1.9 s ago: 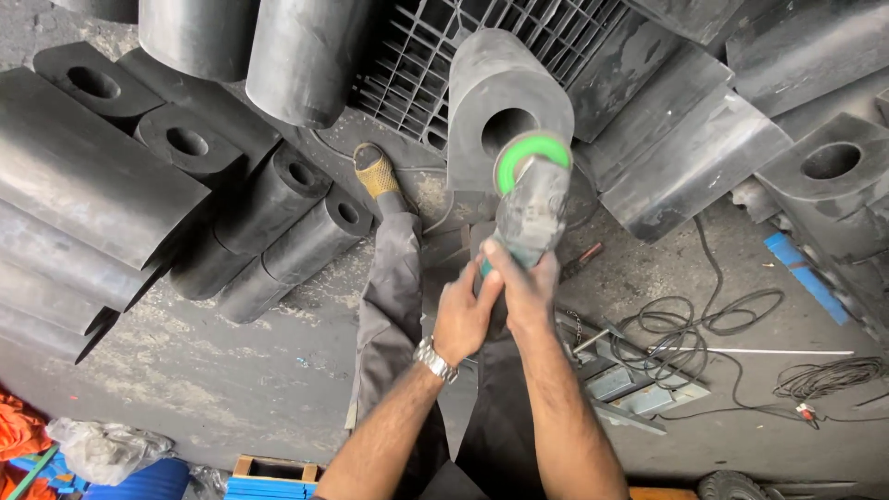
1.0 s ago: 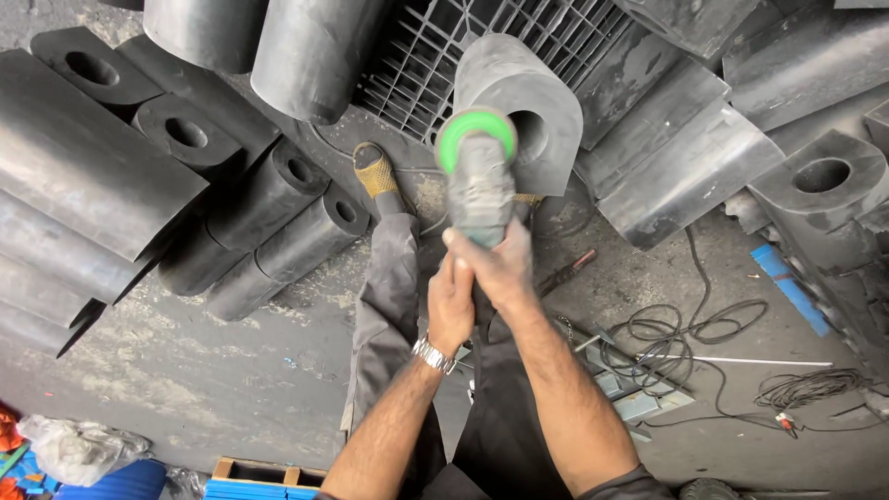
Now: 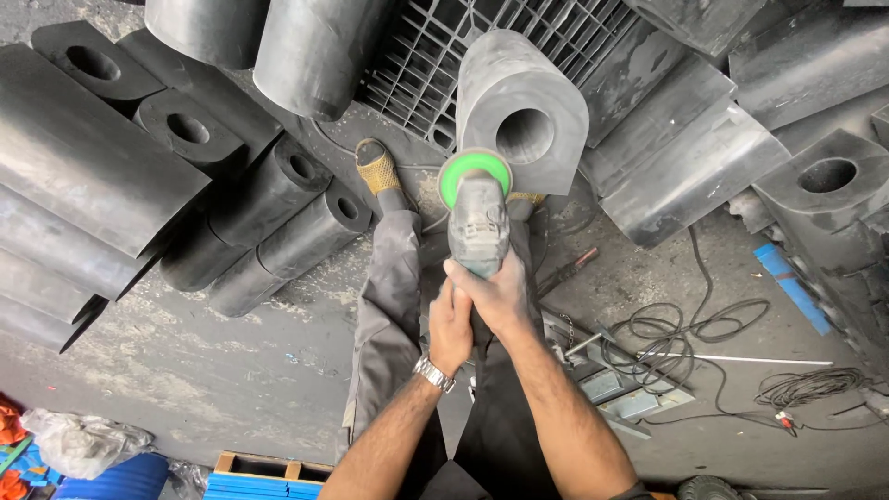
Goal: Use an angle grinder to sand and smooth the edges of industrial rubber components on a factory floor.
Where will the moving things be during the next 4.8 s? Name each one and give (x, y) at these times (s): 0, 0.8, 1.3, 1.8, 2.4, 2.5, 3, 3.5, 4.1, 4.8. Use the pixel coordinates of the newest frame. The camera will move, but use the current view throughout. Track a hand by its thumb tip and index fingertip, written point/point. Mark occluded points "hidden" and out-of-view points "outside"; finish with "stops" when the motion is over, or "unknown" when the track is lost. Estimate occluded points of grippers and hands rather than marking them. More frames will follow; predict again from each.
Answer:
angle grinder with green disc: (478, 233) (535, 148) (483, 197) (495, 193) (507, 233) (506, 235) (500, 226) (497, 231) (477, 203) (521, 160)
left hand: (465, 283)/(468, 271) (496, 221)/(487, 205) (463, 256)/(469, 244) (471, 253)/(472, 238) (479, 287)/(473, 265) (480, 287)/(474, 267) (472, 281)/(465, 260) (474, 289)/(469, 269) (472, 259)/(473, 238) (490, 235)/(482, 225)
right hand: (451, 264)/(467, 240) (487, 189)/(497, 178) (448, 232)/(474, 213) (455, 229)/(475, 214) (470, 262)/(487, 245) (467, 264)/(482, 246) (462, 256)/(474, 245) (460, 264)/(473, 248) (458, 236)/(474, 212) (480, 203)/(493, 192)

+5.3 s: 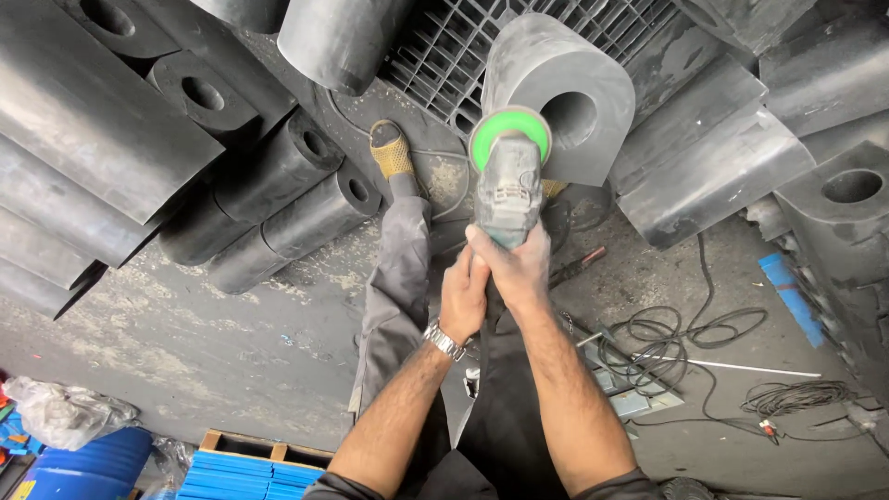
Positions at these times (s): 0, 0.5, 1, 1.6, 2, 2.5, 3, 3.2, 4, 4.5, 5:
angle grinder with green disc: (508, 196) (528, 175) (529, 160) (495, 202) (547, 223) (478, 205) (498, 179) (480, 205) (503, 212) (491, 217) (470, 193)
left hand: (486, 255)/(487, 242) (494, 245)/(486, 229) (499, 236)/(491, 218) (475, 259)/(473, 242) (513, 275)/(504, 259) (469, 263)/(471, 245) (474, 248)/(477, 231) (469, 271)/(476, 258) (480, 270)/(480, 257) (474, 270)/(470, 252) (458, 251)/(459, 239)
right hand: (474, 231)/(492, 215) (483, 218)/(502, 201) (489, 206)/(508, 188) (465, 232)/(479, 213) (508, 249)/(517, 237) (453, 242)/(470, 215) (466, 219)/(482, 198) (455, 243)/(474, 213) (471, 246)/(479, 233) (460, 250)/(468, 237) (441, 231)/(461, 207)

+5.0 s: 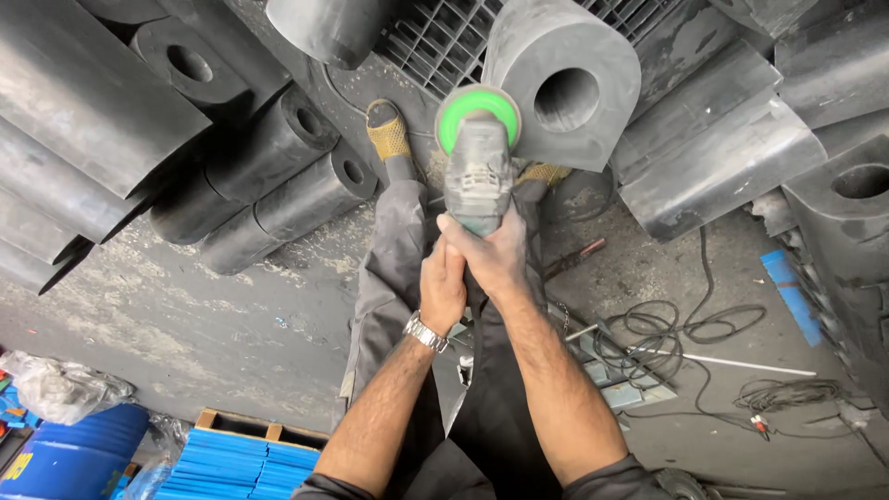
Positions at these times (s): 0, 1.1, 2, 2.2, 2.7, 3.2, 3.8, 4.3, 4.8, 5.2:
angle grinder with green disc: (478, 179) (627, 280) (679, 304) (649, 282) (525, 166) (579, 211) (561, 209) (562, 206) (596, 209) (585, 278)
left hand: (463, 240)/(465, 227) (537, 233)/(515, 196) (676, 79)/outside (563, 9)/outside (507, 253)/(513, 240) (548, 279)/(529, 265) (539, 281)/(521, 255) (542, 278)/(523, 253) (567, 277)/(541, 264) (494, 249)/(489, 232)
right hand: (447, 218)/(469, 194) (585, 291)/(597, 272) (641, 313)/(649, 294) (607, 297)/(619, 272) (493, 210)/(514, 175) (538, 241)/(544, 232) (527, 244)/(533, 229) (526, 239)/(533, 228) (557, 239)/(561, 226) (550, 303)/(552, 281)

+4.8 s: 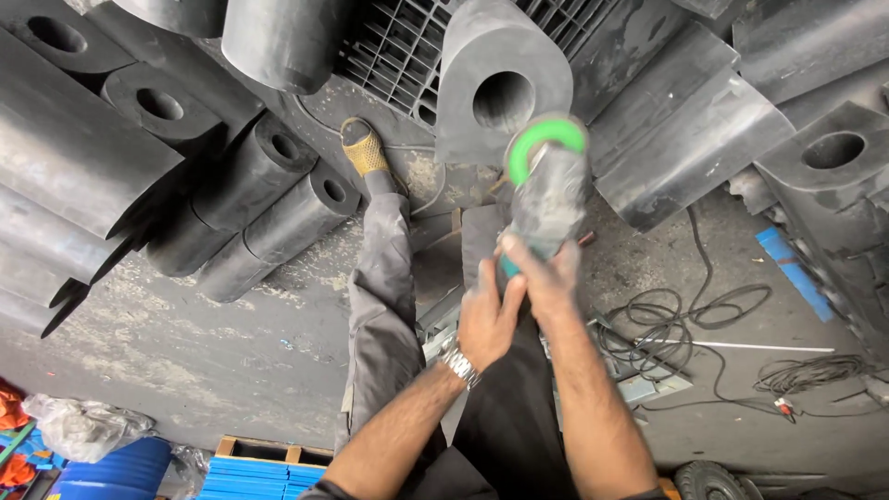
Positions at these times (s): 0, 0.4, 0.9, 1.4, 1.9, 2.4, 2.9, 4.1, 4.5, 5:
angle grinder with green disc: (546, 208) (541, 279) (632, 270) (600, 253) (647, 275) (636, 268) (666, 274) (638, 285) (626, 269) (594, 241)
grey D-shaped rubber block with hole: (500, 78) (500, 78) (472, 95) (406, 144) (519, 101) (487, 62) (476, 65) (539, 44) (544, 7) (496, 19)
left hand: (524, 279)/(501, 268) (443, 258)/(438, 242) (525, 159)/(482, 116) (371, 185)/(357, 181) (485, 153)/(458, 126) (440, 89)/(407, 70) (584, 110)/(590, 78) (522, 91)/(523, 76) (510, 124)/(527, 37) (466, 91)/(488, 59)
right hand: (509, 242)/(514, 229) (507, 307)/(509, 285) (597, 288)/(603, 273) (565, 277)/(571, 256) (608, 290)/(609, 276) (603, 287)/(604, 269) (631, 294)/(628, 275) (600, 309)/(605, 282) (586, 300)/(591, 277) (554, 274)/(556, 259)

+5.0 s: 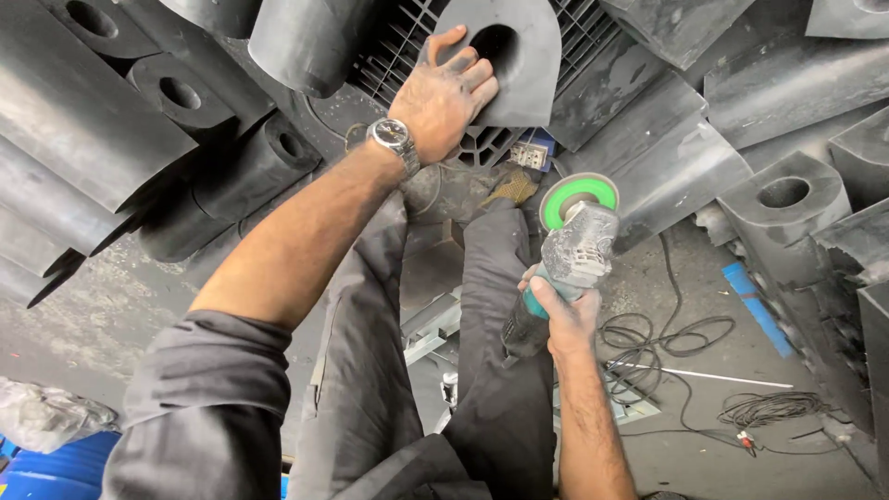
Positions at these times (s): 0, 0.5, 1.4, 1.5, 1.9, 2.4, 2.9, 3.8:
angle grinder with green disc: (574, 256) (541, 219) (482, 195) (495, 206) (500, 205) (482, 207) (510, 215) (535, 205)
grey D-shaped rubber block with hole: (497, 53) (517, 69) stops
left hand: (467, 113)/(488, 87) (459, 169)/(446, 149) (453, 248)/(462, 232) (457, 250)/(463, 235) (458, 253)/(466, 243) (457, 257)/(466, 240) (473, 260)/(479, 244) (488, 248)/(488, 235)
right hand: (536, 283)/(539, 270) (497, 244)/(502, 235) (453, 233)/(459, 223) (453, 234)/(460, 226) (455, 234)/(462, 223) (459, 240)/(467, 230) (472, 242)/(480, 231) (489, 230)/(495, 222)

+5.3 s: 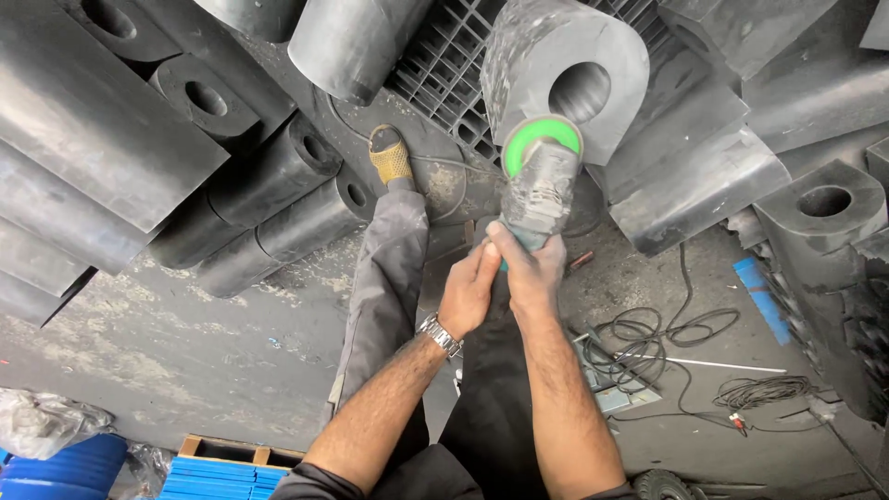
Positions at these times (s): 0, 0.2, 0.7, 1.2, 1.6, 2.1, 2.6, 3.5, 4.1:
angle grinder with green disc: (538, 200) (536, 184) (536, 193) (519, 183) (550, 134) (555, 122) (536, 120) (578, 133) (568, 155)
left hand: (495, 247)/(502, 234) (493, 236)/(504, 224) (494, 242)/(506, 230) (480, 239)/(495, 224) (497, 201)/(502, 200) (497, 199)/(504, 196) (490, 198)/(506, 203) (516, 196)/(514, 205) (523, 210)/(526, 202)
right hand: (497, 225)/(511, 214) (495, 218)/(509, 207) (495, 220)/(511, 208) (481, 215)/(496, 201) (499, 181)/(516, 165) (503, 171)/(519, 154) (494, 170)/(511, 149) (527, 168)/(533, 160) (526, 187)/(537, 172)

